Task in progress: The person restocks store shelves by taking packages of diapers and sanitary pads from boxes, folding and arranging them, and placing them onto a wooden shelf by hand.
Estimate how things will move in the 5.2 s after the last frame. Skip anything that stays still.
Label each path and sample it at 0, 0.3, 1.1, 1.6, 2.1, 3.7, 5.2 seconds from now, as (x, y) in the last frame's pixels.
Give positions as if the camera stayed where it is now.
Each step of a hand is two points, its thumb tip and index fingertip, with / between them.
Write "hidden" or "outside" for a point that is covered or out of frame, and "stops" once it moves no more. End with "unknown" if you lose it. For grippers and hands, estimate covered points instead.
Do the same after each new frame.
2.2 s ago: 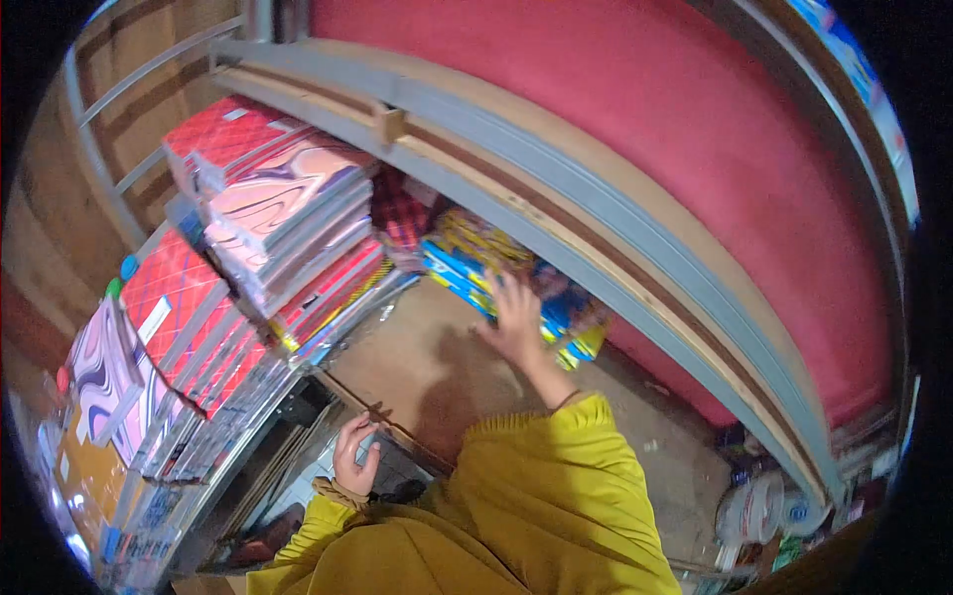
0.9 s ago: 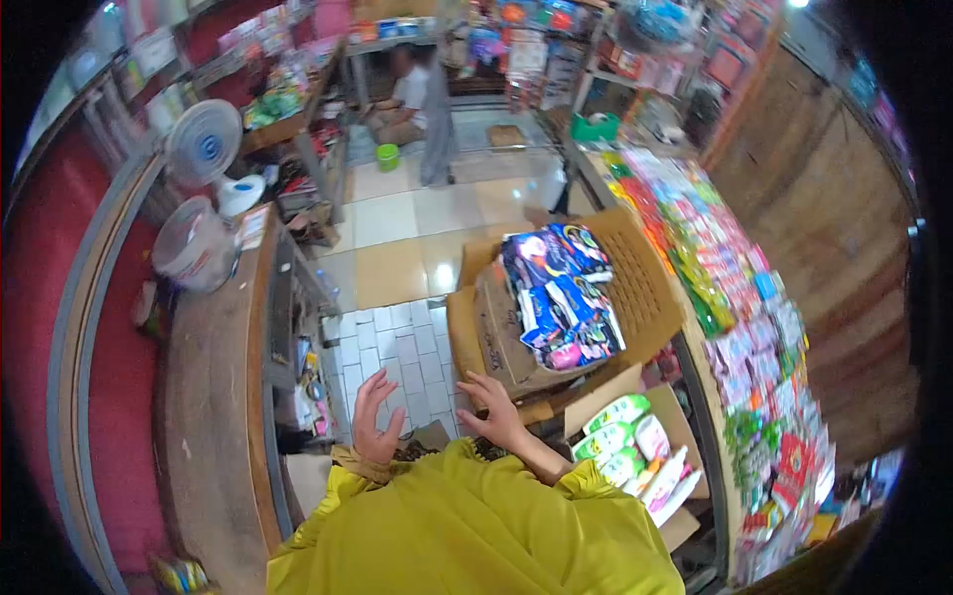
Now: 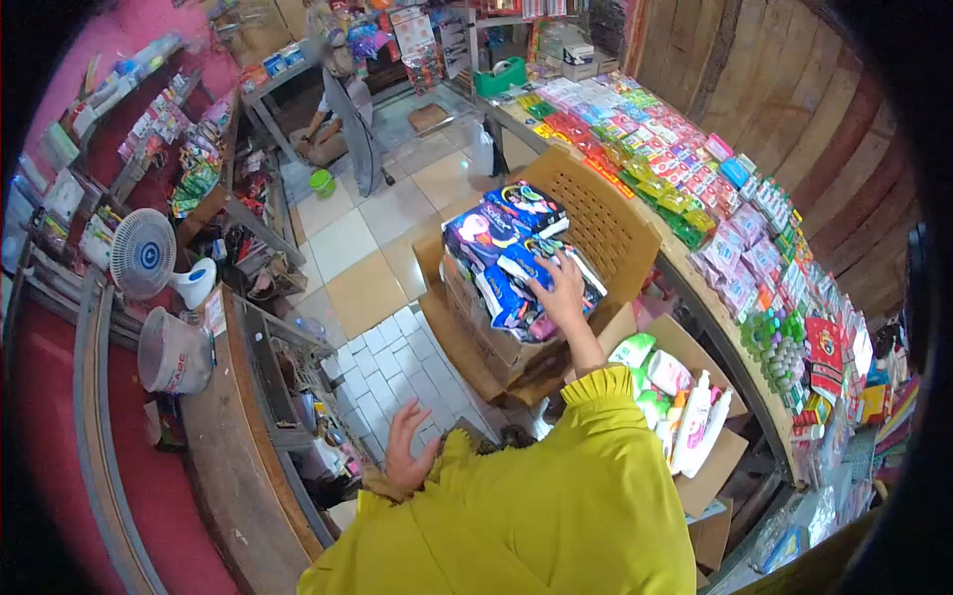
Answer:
large black and blue Relax Night pad pack: (529, 207) (529, 204) (510, 174) (414, 366) (398, 406) outside outside
purple Softex pad pack: (481, 234) (481, 234) (481, 234) (481, 234) (476, 235) (296, 539) (276, 544)
left hand: (436, 439)/(428, 411) (461, 435)/(451, 412) (448, 392)/(429, 370) (399, 394)/(403, 387) (385, 436)/(391, 425) outside outside
right hand: (531, 283)/(539, 261) (535, 235)/(541, 220) (543, 190)/(543, 183) (468, 387)/(460, 382) (459, 246)/(465, 228) (277, 549)/(275, 547) (277, 529)/(284, 527)

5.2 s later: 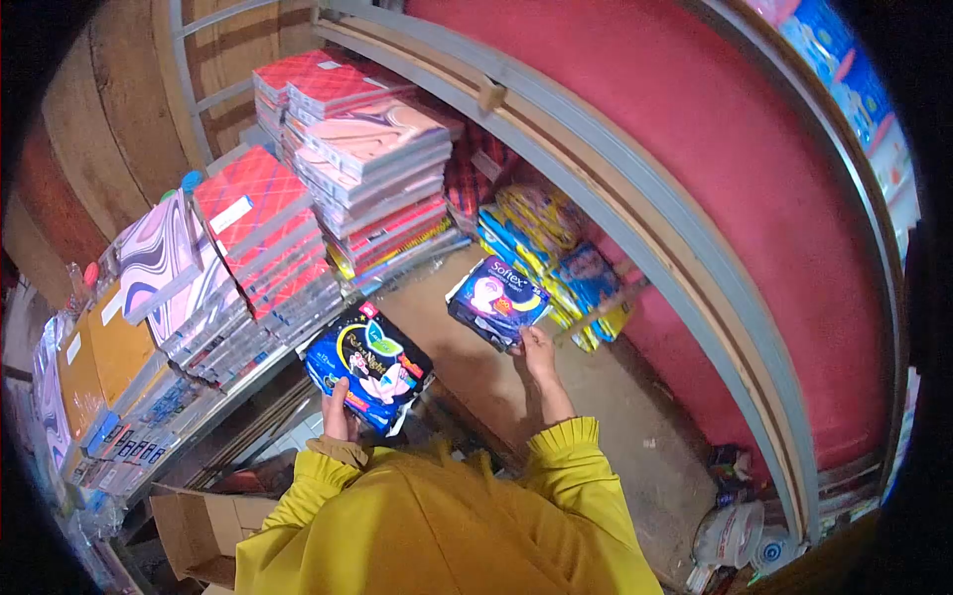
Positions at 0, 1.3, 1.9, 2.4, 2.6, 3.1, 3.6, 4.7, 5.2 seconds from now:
large black and blue Relax Night pad pack: (368, 367) (418, 323) (421, 316) (418, 317) (420, 312) (430, 343) stops
purple Softex pad pack: (499, 299) (472, 279) stops
left hand: (340, 380)/(345, 368) (386, 308)/(407, 311) (403, 347)/(409, 323) (417, 355)/(428, 327) (418, 352)/(428, 326) (479, 510)/(510, 494) outside outside outside
right hand: (521, 329)/(516, 339) (477, 328)/(470, 333) (461, 322)/(471, 314) (466, 303)/(474, 299) (476, 311)/(478, 308) (522, 499)/(532, 489) outside unknown

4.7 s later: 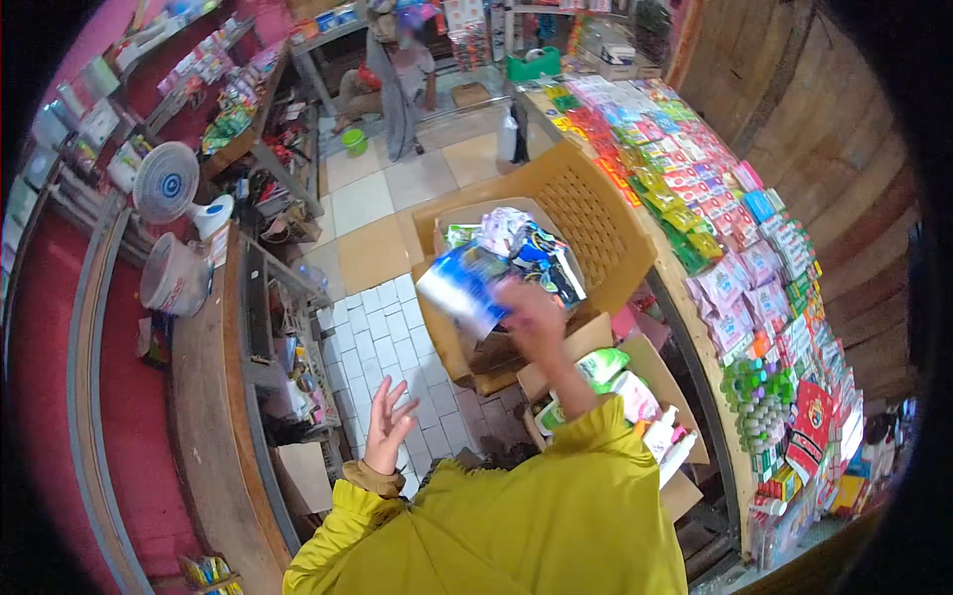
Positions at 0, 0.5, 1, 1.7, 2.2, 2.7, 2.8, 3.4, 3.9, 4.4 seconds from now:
small black and blue Relax Night pad pack: (466, 289) (377, 412) (352, 436) (272, 556) outside outside outside outside outside outside
small black and blue Relax Night pad pack: (483, 272) (483, 272) (475, 275) (296, 466) (243, 581) (264, 580) (262, 583) outside outside outside
left hand: (408, 420)/(389, 382) (370, 427)/(377, 414) (350, 451)/(356, 434) (292, 557)/(286, 547) outside outside outside outside outside outside
right hand: (514, 310)/(502, 300) (451, 337)/(453, 312) (487, 278)/(495, 273) (303, 427)/(298, 428) (250, 564)/(246, 562) (251, 550)/(242, 551) (259, 558)/(245, 562) (290, 594)/(272, 594) outside outside

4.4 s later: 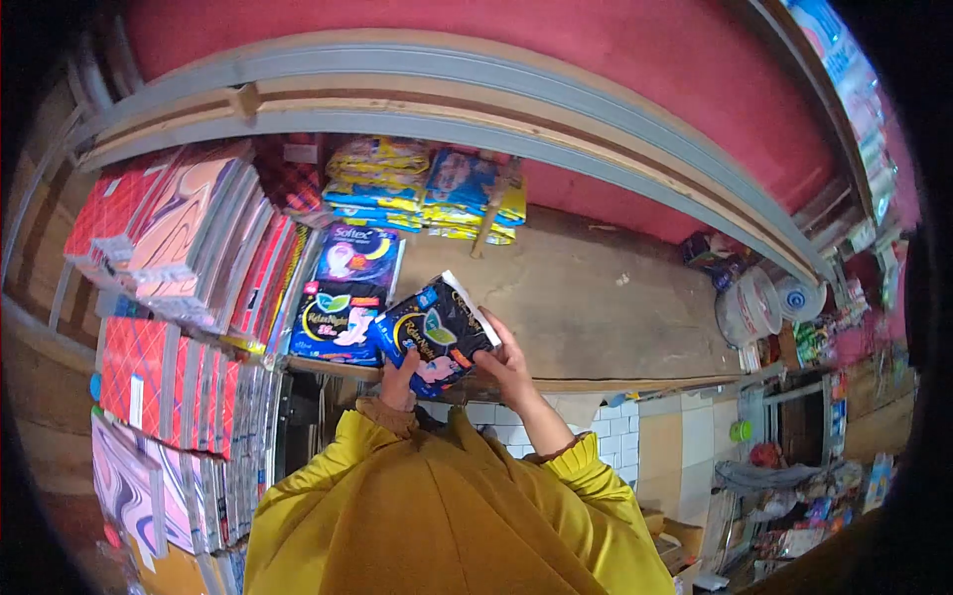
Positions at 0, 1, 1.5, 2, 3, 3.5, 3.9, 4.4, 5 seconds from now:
small black and blue Relax Night pad pack: (435, 333) (421, 284) stops
small black and blue Relax Night pad pack: hidden hidden hidden hidden outside outside outside (669, 585) (671, 563)
left hand: (410, 350)/(410, 330) (446, 392)/(449, 354) (450, 388)/(453, 351) (562, 457)/(580, 428) (630, 589)/(651, 581) (635, 591)/(655, 584) outside/(662, 588) (660, 575)/(662, 557) (667, 553)/(663, 540)
right hand: (475, 354)/(484, 312) (438, 271)/(430, 264) (421, 299)/(416, 278) (612, 427)/(622, 410) outside outside outside outside outside

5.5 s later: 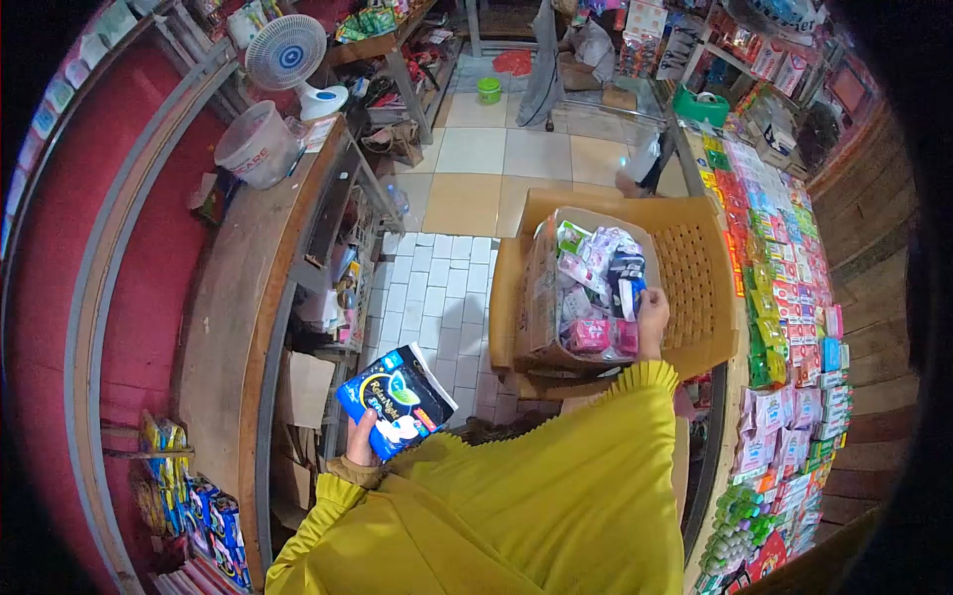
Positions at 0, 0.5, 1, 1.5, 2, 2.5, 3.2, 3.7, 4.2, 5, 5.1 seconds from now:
small black and blue Relax Night pad pack: (396, 402) (426, 393) (303, 439) (228, 540) (229, 553) (239, 567) (241, 550) (241, 562) (236, 567) (254, 579) (255, 581)
small black and blue Relax Night pad pack: (628, 284) (570, 331) (354, 366) (195, 465) (196, 471) (209, 452) (191, 465) (198, 467) (169, 481) (160, 515) (169, 511)
left hand: (372, 409)/(374, 388) (402, 405)/(405, 380) (289, 461)/(283, 441) (229, 555)/(228, 551) (230, 569)/(232, 563) (240, 579)/(244, 574) (241, 563)/(247, 559) (242, 576)/(246, 571) (238, 583)/(240, 573) (255, 593)/(257, 585) outside/(260, 589)
right hand: (643, 291)/(645, 292) (615, 309)/(613, 302) (385, 330)/(384, 326) (198, 443)/(199, 441) (193, 449)/(195, 447) (207, 431)/(207, 419) (190, 445)/(178, 432) (217, 461)/(193, 445) (165, 453)/(173, 466) (176, 497)/(159, 505) (186, 495)/(170, 503)

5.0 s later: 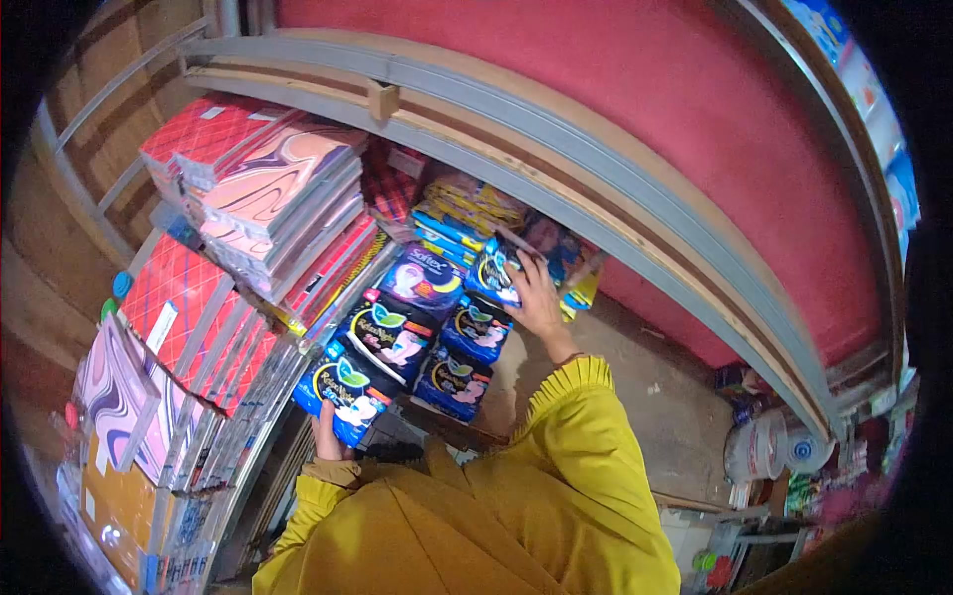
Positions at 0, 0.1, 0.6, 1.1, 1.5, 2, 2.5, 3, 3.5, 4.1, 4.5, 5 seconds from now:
small black and blue Relax Night pad pack: (345, 391) (344, 396) (364, 392) (362, 394) (399, 371) (496, 321) (498, 285) (507, 286) (507, 286) hidden hidden hidden
small black and blue Relax Night pad pack: (502, 269) (497, 284) (493, 286) (487, 290) (494, 282) (494, 282) hidden hidden hidden hidden hidden hidden
left hand: (325, 400)/(331, 385) (322, 408)/(325, 392) (345, 402)/(342, 387) (344, 405)/(341, 388) (382, 385)/(376, 361) (411, 396)/(401, 364) (373, 394)/(371, 370) (438, 412)/(443, 396) (557, 519)/(564, 505) outside outside outside
right hand: (511, 308)/(510, 267) (501, 317)/(499, 279) (499, 319)/(494, 283) (474, 309)/(485, 283) (430, 399)/(465, 349) (511, 323)/(525, 305) (484, 290)/(501, 266) (513, 339)/(538, 305) (581, 540)/(603, 529) outside outside outside

